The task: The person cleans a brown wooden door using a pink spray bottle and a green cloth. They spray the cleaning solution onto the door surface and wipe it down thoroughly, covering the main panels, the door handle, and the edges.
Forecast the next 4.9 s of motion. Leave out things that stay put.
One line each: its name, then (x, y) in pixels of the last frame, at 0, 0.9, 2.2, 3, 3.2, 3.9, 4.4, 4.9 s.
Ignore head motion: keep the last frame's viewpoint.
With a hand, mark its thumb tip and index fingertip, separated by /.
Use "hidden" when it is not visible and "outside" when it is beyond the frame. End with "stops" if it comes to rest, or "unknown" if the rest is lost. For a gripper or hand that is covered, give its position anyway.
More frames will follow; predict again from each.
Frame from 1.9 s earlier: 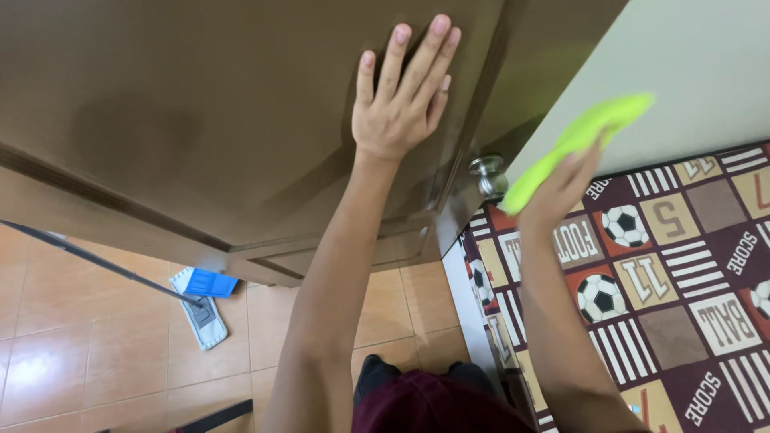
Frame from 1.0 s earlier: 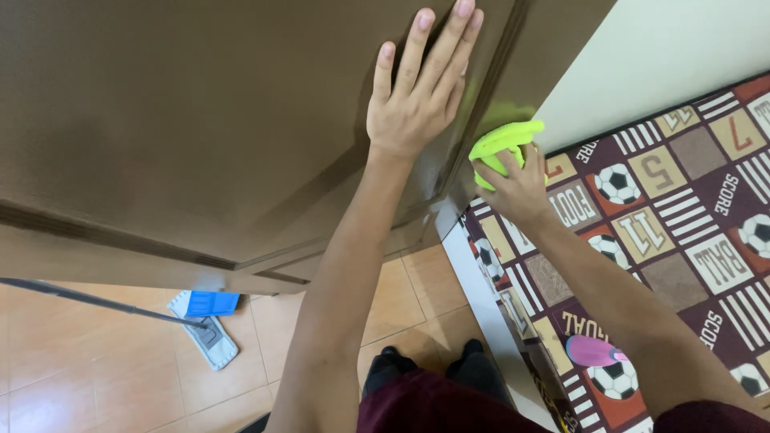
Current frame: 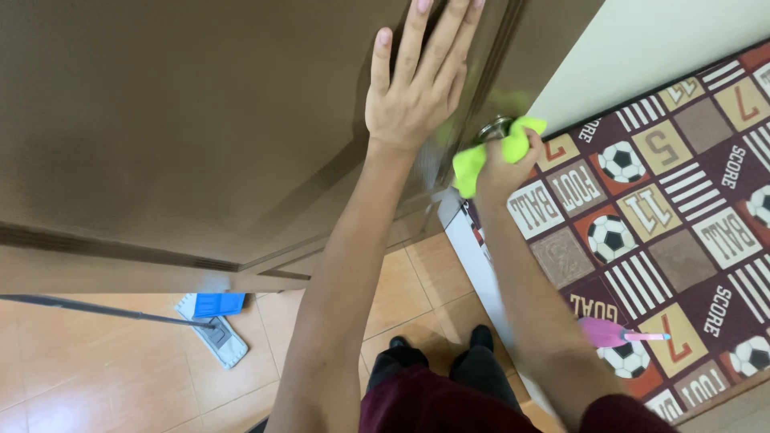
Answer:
green cloth: (496, 155) (612, 298) (476, 369) (460, 322) (467, 332) (514, 327) (496, 261) (516, 154)
pink spray bottle: (609, 333) (609, 333) (594, 342) (511, 321) (516, 292) (581, 286) (596, 287) (596, 287)
left hand: (438, 56)/(468, 5) (575, 236)/(565, 227) (476, 361)/(463, 355) (467, 320)/(462, 307) (469, 330)/(458, 318) (512, 346)/(493, 326) (513, 295)/(526, 256) (421, 166)/(432, 160)
right hand: (498, 139)/(518, 129) (660, 270)/(610, 255) (598, 342)/(591, 329) (501, 293)/(499, 269) (508, 261)/(506, 249) (577, 274)/(585, 271) (519, 262)/(492, 252) (493, 147)/(521, 152)

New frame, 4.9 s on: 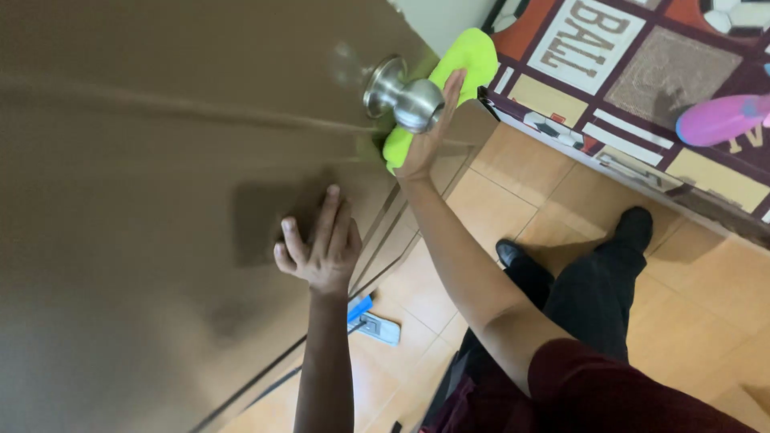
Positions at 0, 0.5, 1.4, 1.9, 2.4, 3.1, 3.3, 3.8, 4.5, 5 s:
green cloth: (451, 84) (440, 136) (403, 119) (392, 178) (74, 106) (684, 280) (707, 266) outside outside outside
brown wooden door: (205, 180) (205, 180) (205, 180) (205, 180) (205, 180) (205, 180) outside outside outside outside
left hand: (337, 212)/(342, 197) (335, 207)/(334, 194) (335, 210)/(335, 187) (334, 235)/(328, 215) (240, 366)/(231, 363) (453, 97)/(410, 71) (439, 77)/(423, 70) (533, 204)/(506, 195) (636, 386)/(567, 361) outside
right hand: (412, 105)/(458, 73) (458, 115)/(441, 107) (397, 135)/(419, 105) (413, 153)/(395, 141) (132, 221)/(83, 128) (746, 239)/(664, 234) outside/(710, 224) outside outside outside

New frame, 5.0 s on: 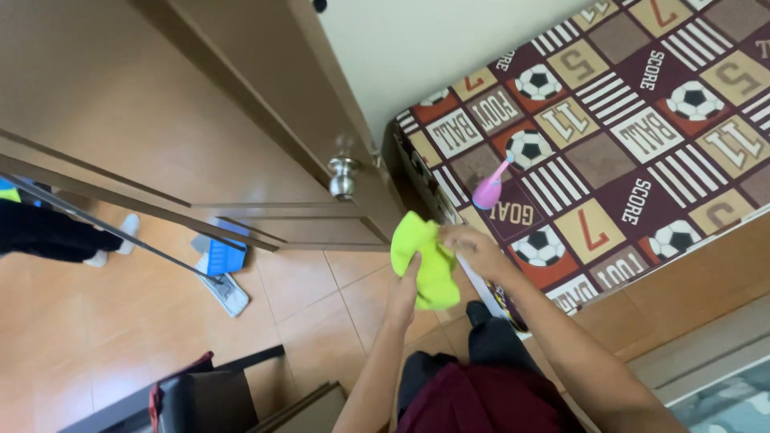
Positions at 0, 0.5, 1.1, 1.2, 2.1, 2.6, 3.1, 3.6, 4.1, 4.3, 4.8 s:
green cloth: (423, 261) (448, 269) (432, 218) (429, 200) (388, 230) (351, 249) (348, 262) (373, 205) (380, 177) (384, 177) (381, 191)
pink spray bottle: (491, 189) (485, 187) (475, 199) (460, 204) (384, 65) (425, 187) (426, 209) (470, 225) (538, 223) stops
left hand: (416, 255)/(420, 247) (444, 264)/(448, 260) (426, 221)/(442, 209) (426, 207)/(449, 192) (366, 223)/(379, 211) (333, 244)/(345, 233) (333, 260)/(336, 248) (375, 210)/(359, 195) (377, 182)/(365, 171) (380, 179)/(366, 168) (369, 187)/(364, 184)
right hand: (449, 246)/(446, 228) (487, 178)/(495, 171) (483, 177)/(487, 147) (459, 188)/(466, 144) (380, 19)/outside (417, 164)/(409, 150) (413, 191)/(408, 177) (457, 214)/(464, 202) (530, 225)/(537, 229) (522, 242)/(533, 243) (394, 182)/(379, 181)

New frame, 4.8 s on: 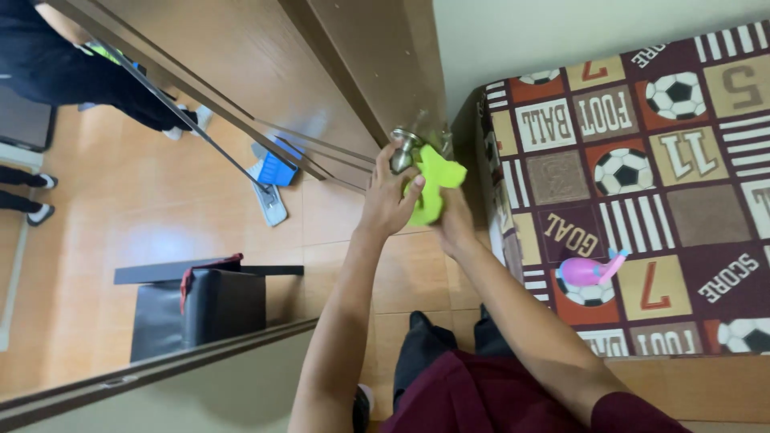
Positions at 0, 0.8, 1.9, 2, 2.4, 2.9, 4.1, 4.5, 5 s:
green cloth: (433, 183) outside (396, 127) (399, 121) outside (373, 4) (458, 248) (459, 276) (443, 324)
left hand: (420, 178)/(418, 170) (368, 169)/(394, 160) (378, 160)/(389, 150) (380, 160)/(389, 150) (385, 158)/(390, 147) (387, 157)/(390, 144) (432, 232)/(407, 216) (446, 257)/(454, 256) (435, 298)/(441, 302)
right hand: (450, 178)/(437, 168) outside (387, 129)/(420, 85) (391, 123)/(423, 83) outside outside (449, 242)/(462, 221) (559, 258)/(602, 246) (581, 265)/(601, 268)

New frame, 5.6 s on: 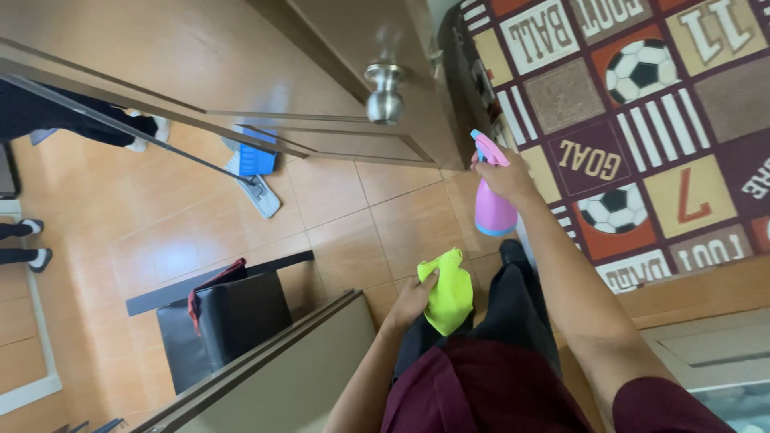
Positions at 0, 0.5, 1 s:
green cloth: (446, 291) (420, 302) (504, 237)
pink spray bottle: (493, 192) (523, 215) (628, 220)
left hand: (437, 273)/(446, 278) (414, 288)/(422, 291) (496, 229)/(496, 231)
right hand: (481, 167)/(476, 159) (527, 197)/(540, 183) (614, 219)/(661, 216)

